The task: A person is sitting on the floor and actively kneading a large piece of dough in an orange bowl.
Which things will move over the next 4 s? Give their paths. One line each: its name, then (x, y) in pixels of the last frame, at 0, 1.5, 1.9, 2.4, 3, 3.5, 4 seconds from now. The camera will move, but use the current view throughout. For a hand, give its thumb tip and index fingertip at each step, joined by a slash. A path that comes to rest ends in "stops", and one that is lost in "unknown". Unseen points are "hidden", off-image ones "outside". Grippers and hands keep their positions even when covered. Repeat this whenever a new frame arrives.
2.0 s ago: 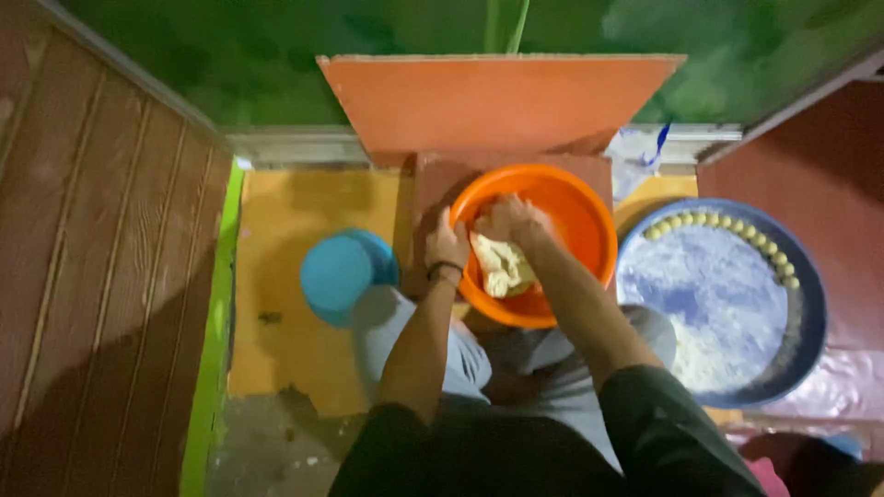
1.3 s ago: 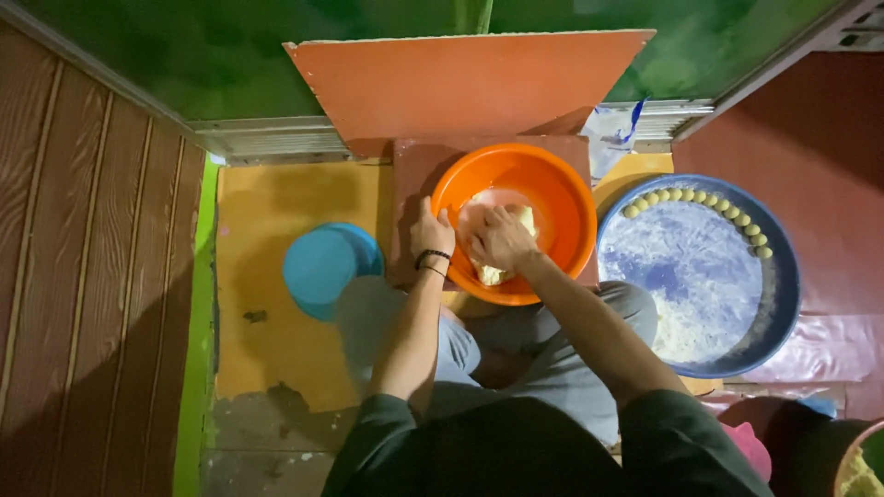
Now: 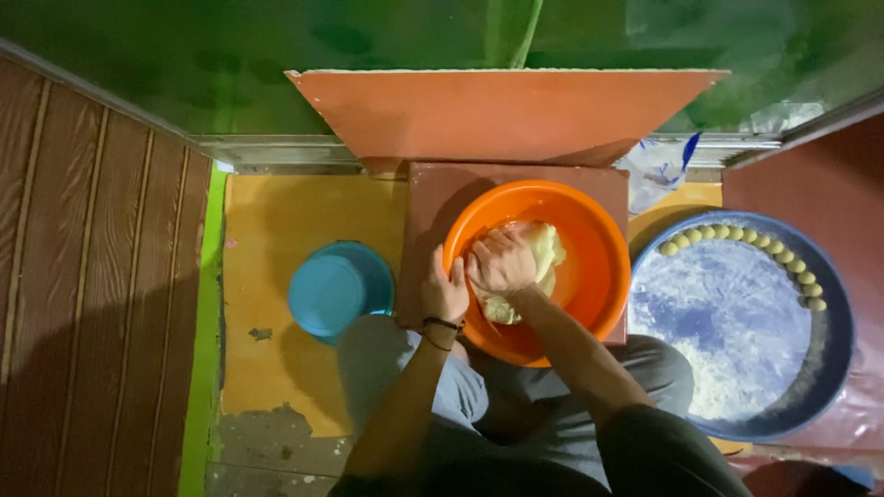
large lump of dough: (519, 269) (496, 295) (502, 292) (505, 294) (507, 280) (505, 277) (508, 302)
orange plastic bowl: (536, 272) (523, 268) (519, 268) (523, 275) (528, 278) (527, 276) (529, 284)
left hand: (459, 259)/(444, 247) (457, 297)/(432, 285) (472, 314)/(455, 309) (450, 240)/(437, 230) (454, 250)/(442, 240) stops
right hand: (470, 252)/(480, 252) (500, 294)/(517, 273) (469, 284)/(483, 259) (472, 273)/(483, 268) (468, 244)/(477, 246) (465, 233)/(479, 232) (476, 287)/(494, 284)

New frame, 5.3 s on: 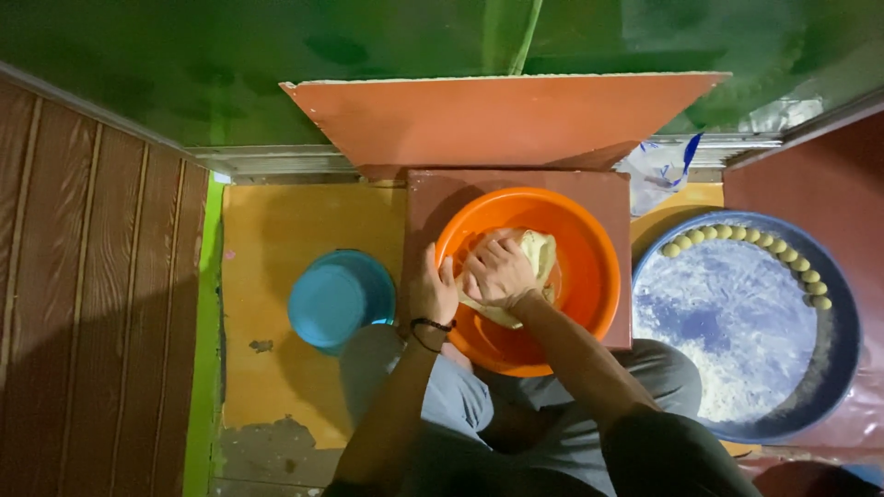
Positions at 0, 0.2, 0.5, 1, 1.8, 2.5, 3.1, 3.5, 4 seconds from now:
large lump of dough: (512, 275) (511, 274) (501, 273) (507, 289) (513, 309) (507, 288) (502, 289) (491, 289) (506, 299)
left hand: (449, 258)/(435, 245) (445, 271)/(427, 253) (447, 283)/(421, 262) (447, 303)/(425, 283) (448, 252)/(429, 232) (464, 230)/(451, 227) (445, 291)/(429, 284) (437, 303)/(423, 298) (441, 311)/(430, 305)
right hand: (463, 272)/(473, 262) (462, 267)/(473, 261) (458, 250)/(471, 247) (490, 253)/(505, 247) (482, 292)/(498, 281) (476, 258)/(487, 259) (467, 250)/(476, 247) (472, 244)/(486, 234) (490, 252)/(510, 244)

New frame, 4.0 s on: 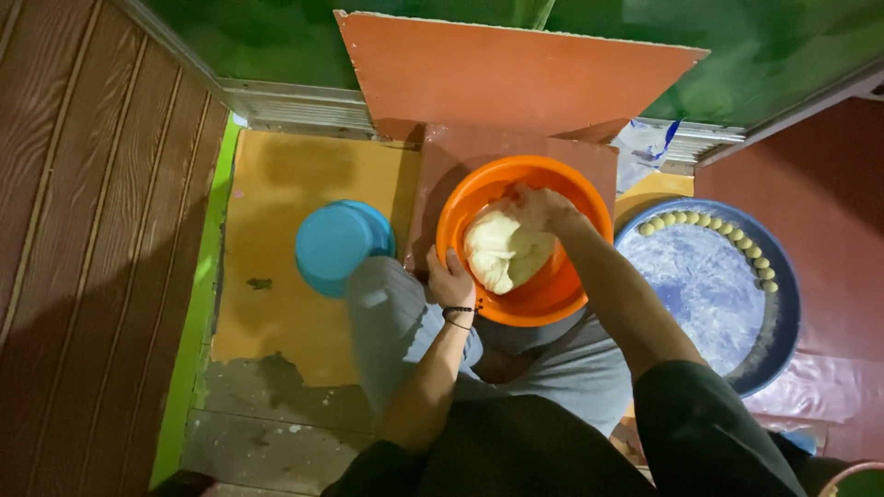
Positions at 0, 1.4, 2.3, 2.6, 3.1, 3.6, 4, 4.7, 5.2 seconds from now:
large lump of dough: (507, 247) (515, 247) (512, 239) (516, 250) (532, 253) (532, 243) (531, 237) (509, 238) (510, 251)
orange plastic bowl: (525, 240) (536, 236) (536, 224) (535, 230) (538, 231) (537, 231) (540, 231) (523, 222) (522, 226)
left hand: (449, 248)/(439, 244) (477, 189)/(462, 187) (468, 191)/(454, 186) (467, 197)/(456, 191) (471, 196)/(460, 195) (469, 196)/(457, 196) (470, 195)/(459, 195) (462, 253)/(446, 240) (473, 276)/(446, 262)
right hand: (497, 199)/(513, 199) (484, 203)/(498, 207) (474, 208)/(483, 194) (503, 233)/(495, 207) (492, 261)/(506, 243) (470, 248)/(479, 237) (476, 229)/(473, 215) (500, 200)/(516, 191) (499, 232)/(515, 205)

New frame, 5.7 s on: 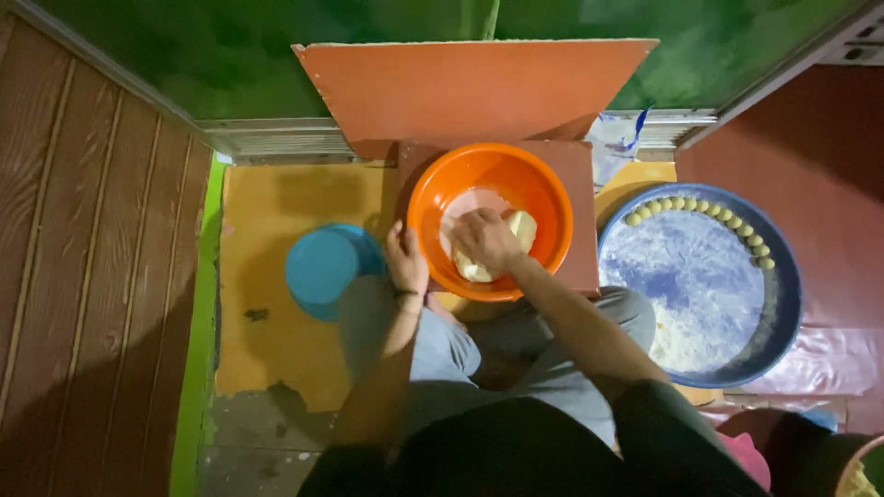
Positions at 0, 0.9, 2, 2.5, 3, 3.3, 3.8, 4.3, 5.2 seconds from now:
large lump of dough: (493, 246) (500, 220) (483, 231) (481, 249) (483, 248) (490, 246) (482, 230) (483, 224) (473, 233)
left hand: (410, 226)/(400, 224) (427, 206)/(412, 206) (419, 221)/(408, 215) (434, 260)/(418, 261) (419, 218)/(409, 217) (433, 195)/(421, 197) (428, 203)/(414, 210) (427, 216)/(412, 214) (424, 251)/(408, 250)
right hand: (460, 237)/(463, 230) (446, 206)/(453, 203) (491, 218)/(504, 194) (476, 229)/(483, 222) (465, 228)/(479, 213) (459, 223)/(471, 199) (456, 201)/(464, 201) (452, 181)/(467, 186) (475, 226)/(488, 209)

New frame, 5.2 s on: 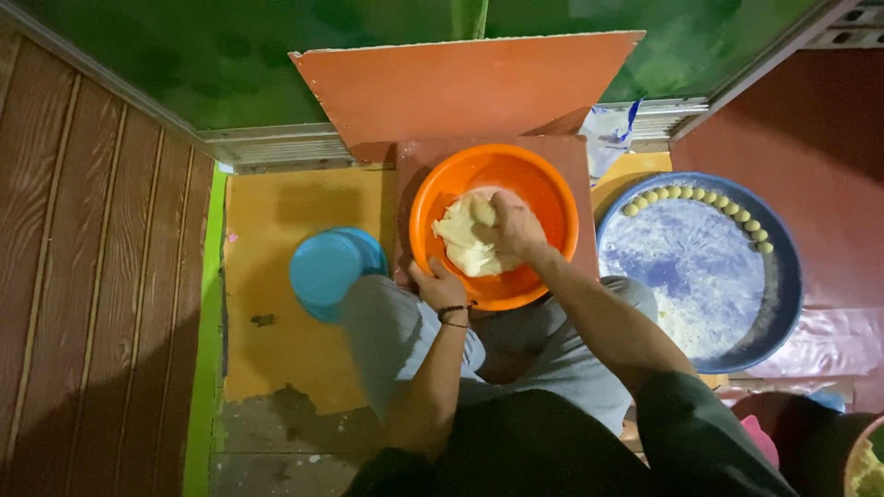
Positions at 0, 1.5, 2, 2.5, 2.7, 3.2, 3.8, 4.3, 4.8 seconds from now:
large lump of dough: (478, 235) (494, 238) (480, 265) (493, 267) (504, 263) (504, 245) (489, 237) (479, 257) (486, 277)
orange plastic bowl: (493, 226) (500, 230) (501, 242) (503, 241) (504, 240) (506, 240) (496, 231) (498, 245) (504, 252)
left hand: (429, 255)/(413, 254) (429, 211)/(424, 218) (430, 215)/(417, 214) (435, 212)/(423, 212) (435, 213)/(422, 212) (436, 211)/(425, 214) (434, 222)/(410, 212) (427, 226)/(418, 199) (439, 220)/(433, 195)
right hand: (480, 227)/(491, 210) (435, 208)/(443, 210) (454, 255)/(446, 233) (516, 288)/(500, 266) (462, 273)/(473, 259) (451, 274)/(456, 260) (443, 207)/(446, 206) (461, 230)/(461, 215) (497, 292)/(491, 269)

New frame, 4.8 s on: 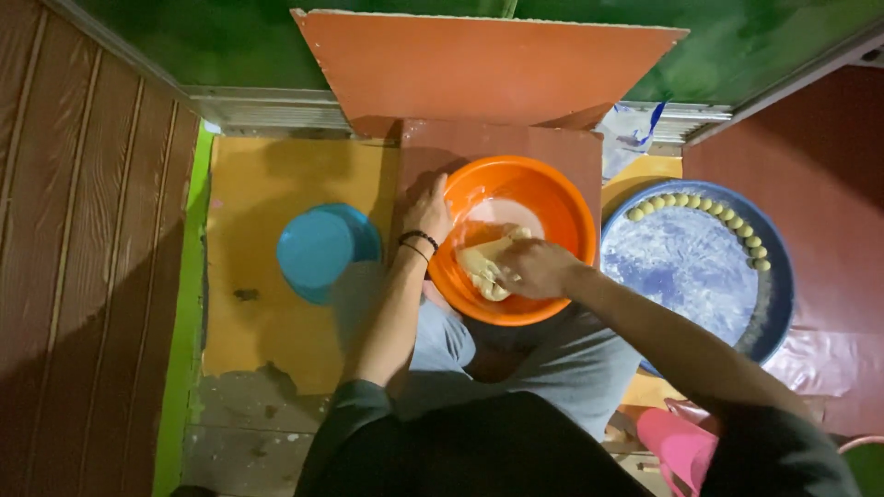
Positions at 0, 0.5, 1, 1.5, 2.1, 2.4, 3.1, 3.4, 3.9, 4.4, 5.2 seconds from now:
large lump of dough: (493, 264) (490, 253) (496, 236) (486, 225) (484, 253) (490, 246) (506, 234) (500, 231) (482, 241) (487, 252) (502, 239)
orange plastic bowl: (511, 240) (512, 239) (510, 240) (501, 222) (507, 238) (505, 237) (509, 240) (508, 223) (504, 231) stops
left hand: (448, 201)/(444, 175) (450, 198)/(444, 173) (449, 200)/(443, 175) (428, 228)/(411, 208) (438, 212)/(434, 180) (439, 207)/(434, 179) (441, 202)/(436, 177) (439, 205)/(420, 185) (434, 206)/(423, 184) (441, 207)/(432, 182) (448, 194)/(434, 184)
right hand: (503, 280)/(498, 257) (459, 252)/(475, 229) (453, 230)/(466, 215) (464, 176)/(472, 189) (483, 247)/(475, 228) (461, 252)/(479, 244) (443, 238)/(448, 226) (451, 205)/(460, 190) (447, 227)/(460, 194) (472, 275)/(476, 242) (447, 230)/(456, 220)

